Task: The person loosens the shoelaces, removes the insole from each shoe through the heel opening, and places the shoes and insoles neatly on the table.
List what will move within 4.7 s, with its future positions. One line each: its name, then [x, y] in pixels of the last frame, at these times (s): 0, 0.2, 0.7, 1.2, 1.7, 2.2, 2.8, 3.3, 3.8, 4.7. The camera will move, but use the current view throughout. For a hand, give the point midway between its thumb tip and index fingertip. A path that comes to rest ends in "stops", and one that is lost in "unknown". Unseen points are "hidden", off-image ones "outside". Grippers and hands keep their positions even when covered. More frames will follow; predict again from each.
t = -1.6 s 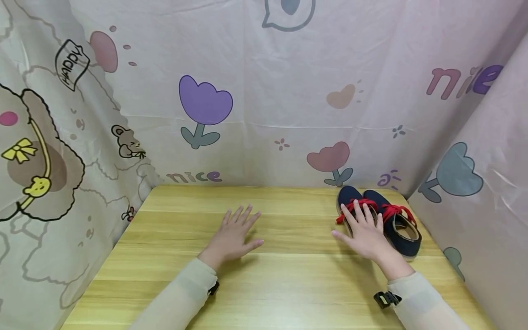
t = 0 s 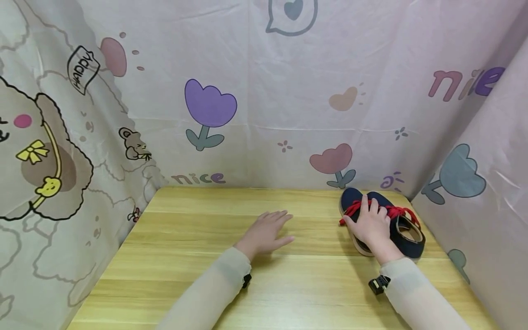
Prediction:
navy shoe with red laces: [358, 215] [358, 215] [359, 219] [357, 219] [355, 221] [346, 224] [335, 229] [329, 231] [325, 233] [323, 234]
left hand: [288, 228] [291, 228] [299, 228] [305, 223] [308, 220] [310, 221] [308, 224] [306, 226] [309, 230] [306, 231]
right hand: [352, 207] [355, 206] [358, 211] [357, 214] [353, 216] [345, 221] [334, 225] [327, 229] [323, 232] [332, 235]

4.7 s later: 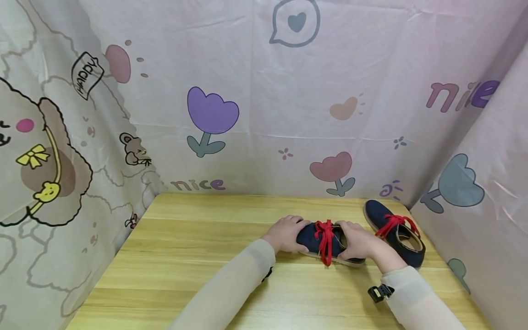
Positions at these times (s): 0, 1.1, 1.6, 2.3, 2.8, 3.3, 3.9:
navy shoe with red laces: [325, 242] [303, 243] [293, 244] stops
left hand: [306, 238] [281, 244] [271, 246] [266, 246] stops
right hand: [333, 243] [309, 245] [299, 245] [303, 245] [301, 246] [301, 245] [296, 232]

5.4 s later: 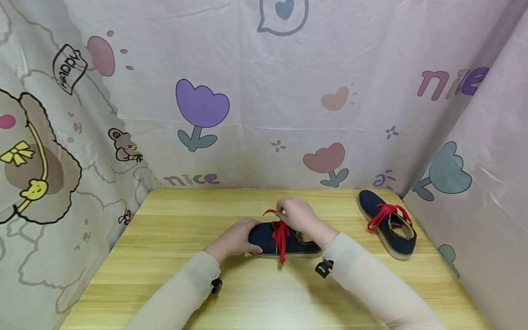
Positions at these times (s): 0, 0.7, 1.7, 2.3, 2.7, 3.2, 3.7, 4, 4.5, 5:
right hand: [272, 217] [290, 193] [302, 204] [293, 209] [284, 214] [284, 215] [295, 188] [302, 177] [312, 168] [316, 165]

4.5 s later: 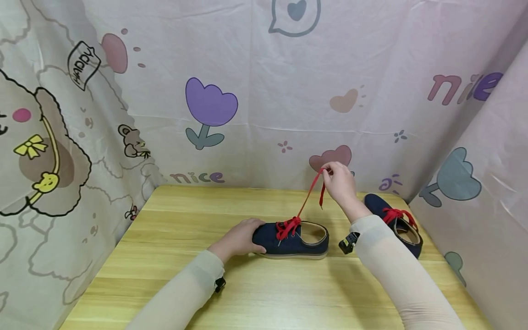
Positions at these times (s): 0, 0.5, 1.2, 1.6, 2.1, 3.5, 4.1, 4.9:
right hand: [319, 170] [323, 167] [314, 187] [307, 194] [297, 204] [285, 229] [286, 210] [306, 171]

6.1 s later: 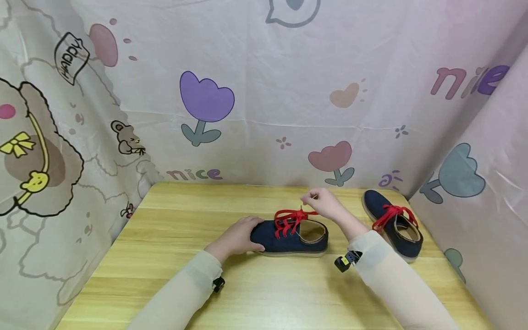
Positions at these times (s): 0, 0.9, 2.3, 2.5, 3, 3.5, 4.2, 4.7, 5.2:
right hand: [298, 203] [295, 212] [311, 168] [315, 165] [327, 160] [324, 169] [311, 196] [303, 200] [297, 210]

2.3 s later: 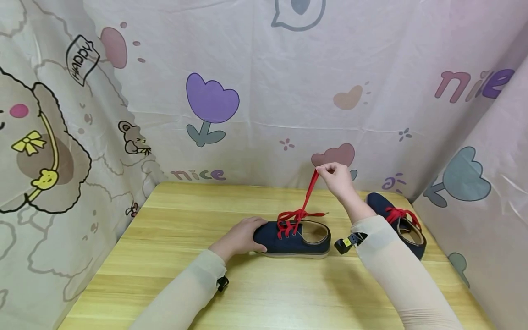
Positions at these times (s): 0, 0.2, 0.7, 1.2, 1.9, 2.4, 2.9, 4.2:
right hand: [314, 169] [318, 167] [330, 161] [327, 171] [314, 198] [306, 201] [300, 211] [296, 229]

